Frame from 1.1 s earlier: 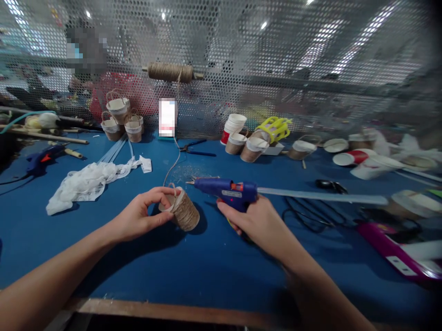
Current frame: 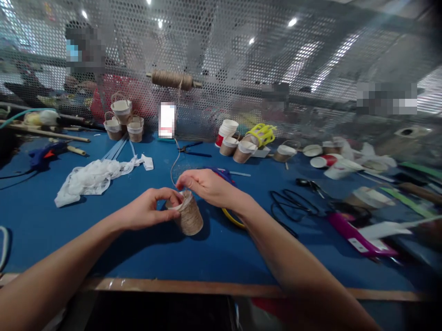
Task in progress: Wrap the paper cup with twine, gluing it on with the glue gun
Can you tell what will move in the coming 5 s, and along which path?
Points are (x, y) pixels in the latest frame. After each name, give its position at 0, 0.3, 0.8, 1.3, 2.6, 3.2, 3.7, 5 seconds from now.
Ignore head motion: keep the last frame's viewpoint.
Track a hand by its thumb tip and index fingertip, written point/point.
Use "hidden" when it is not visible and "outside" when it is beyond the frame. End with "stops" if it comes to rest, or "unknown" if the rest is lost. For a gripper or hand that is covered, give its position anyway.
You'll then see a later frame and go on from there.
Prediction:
twine-wrapped paper cup: (188, 214) (186, 221) (182, 231) (183, 234) (184, 218) (184, 218) (184, 219) (185, 232)
jute twine strand: (176, 158) (185, 157) (187, 161) (189, 162) (190, 158) (190, 158) (191, 158) (193, 160)
left hand: (180, 213)/(176, 214) (180, 214)/(177, 215) (180, 219)/(178, 217) (179, 222)/(175, 220) (167, 183)/(158, 188) (168, 183)/(162, 193) (171, 190)/(171, 186) (192, 222)/(183, 224)
right hand: (179, 177)/(179, 191) (195, 192)/(201, 199) (204, 208)/(206, 214) (201, 211)/(198, 209) (200, 210)/(199, 214) (199, 210)/(199, 214) (200, 210)/(199, 215) (199, 213)/(195, 216)

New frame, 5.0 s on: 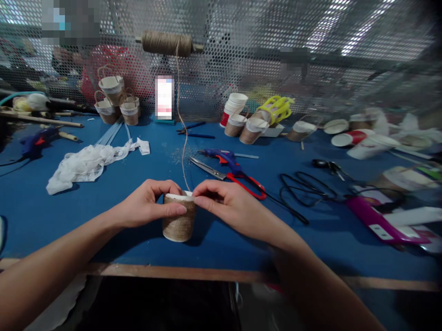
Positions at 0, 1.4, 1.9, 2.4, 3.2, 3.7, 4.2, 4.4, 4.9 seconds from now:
twine-wrapped paper cup: (179, 219) (192, 220) (187, 197) (184, 197) (184, 187) stops
blue hot glue gun: (227, 159) (227, 159) (225, 158) (234, 134) (228, 182) (227, 186) (228, 185) stops
jute twine strand: (186, 138) (176, 134) stops
left hand: (186, 207)/(177, 210) (184, 203)/(181, 205) (178, 190)/(176, 194) (173, 192)/(169, 196) (174, 182)/(170, 188) (175, 184)/(170, 189) stops
right hand: (195, 198)/(191, 201) (192, 174)/(180, 171) (228, 164)/(230, 165) (230, 158)/(229, 153) (216, 193)/(212, 188) (218, 199)/(210, 198) (217, 197)/(211, 200) (217, 196)/(211, 197) (218, 192)/(212, 197)

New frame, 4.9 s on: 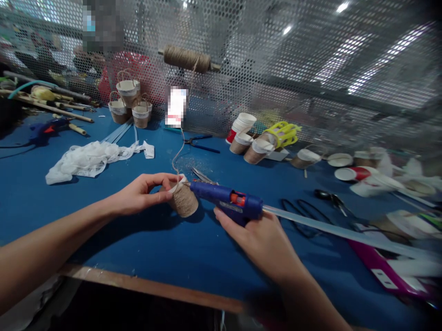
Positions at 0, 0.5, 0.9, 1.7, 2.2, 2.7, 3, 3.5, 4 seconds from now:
right hand: (217, 209)/(211, 212) (218, 208)/(216, 213) (217, 210)/(214, 212) (221, 201)/(224, 213) (220, 206)/(218, 213) (220, 206)/(222, 221) (220, 205)/(222, 220) (220, 207)/(226, 224) (220, 209)/(222, 220)

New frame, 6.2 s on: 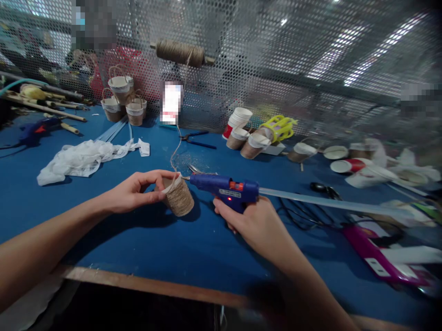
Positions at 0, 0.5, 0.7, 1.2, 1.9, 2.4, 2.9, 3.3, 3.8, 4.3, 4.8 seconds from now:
twine-wrapped paper cup: (180, 197) (179, 197) (180, 197) (175, 200) (175, 231) (171, 225) (173, 229) (172, 239) (177, 229) (171, 228) (172, 230)
blue hot glue gun: (230, 190) (227, 187) (231, 181) (233, 167) (232, 180) stops
jute twine strand: (180, 139) (180, 139) (180, 139) (180, 139) (181, 137) (190, 140) stops
left hand: (168, 194)/(161, 198) (167, 193)/(161, 198) (167, 194)/(161, 198) (166, 194)/(159, 197) (166, 216)/(161, 218) (165, 207)/(161, 209) (163, 211)/(161, 214) (160, 215)/(160, 219) (164, 222)/(171, 213) (180, 222)/(175, 219) (177, 226)/(173, 221)
right hand: (217, 196)/(218, 208) (215, 195)/(216, 205) (216, 191)/(223, 205) (229, 168)/(234, 182) (182, 173)/(173, 188) (194, 197)/(199, 203) (192, 202)/(191, 201) (189, 208)/(184, 208) (194, 204)/(194, 209) (190, 205)/(184, 204) (189, 207)/(187, 212)

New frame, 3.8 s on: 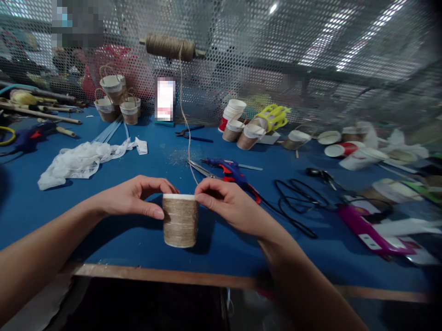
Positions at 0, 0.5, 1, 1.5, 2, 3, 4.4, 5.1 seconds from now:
twine-wrapped paper cup: (180, 221) (175, 220) (175, 222) (179, 207) (176, 204) (181, 193) stops
blue hot glue gun: (231, 170) (231, 170) (231, 170) (231, 170) (231, 170) (227, 168) (216, 194) (221, 190)
jute twine strand: (189, 136) (187, 136) (189, 137) (192, 135) (175, 131) stops
left hand: (168, 215)/(173, 206) (183, 214)/(178, 212) (180, 218)/(176, 214) (184, 209)/(177, 211) (171, 202)/(167, 205) (167, 192)/(163, 197) (168, 187)/(165, 192) (167, 188)/(166, 194)
right hand: (195, 196)/(196, 201) (191, 197)/(186, 197) (191, 199)/(189, 204) (188, 201)/(187, 208) (213, 167)/(213, 157) (213, 179)/(211, 179) (207, 201)/(205, 203) (212, 201)/(204, 201)

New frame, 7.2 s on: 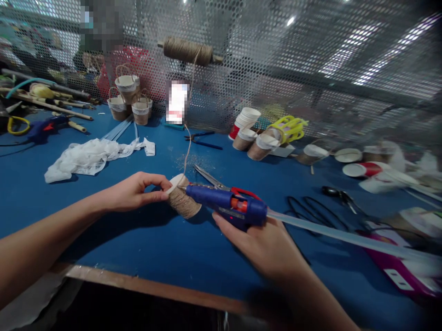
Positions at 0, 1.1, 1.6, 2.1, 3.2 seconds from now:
twine-wrapped paper cup: (184, 199) (182, 195) (186, 207) (179, 209) (189, 222)
blue hot glue gun: (232, 203) (230, 169) (238, 171) stops
jute twine strand: (190, 138) (190, 138) (194, 129) (216, 127) (203, 122)
left hand: (170, 195)/(169, 200) (168, 193)/(168, 196) (170, 202)/(170, 207) (170, 199)/(168, 205) (171, 210)/(170, 217)
right hand: (218, 213)/(212, 214) (232, 166)/(238, 179) (187, 163)/(182, 173) (208, 176)/(208, 185) (198, 182)/(194, 194)

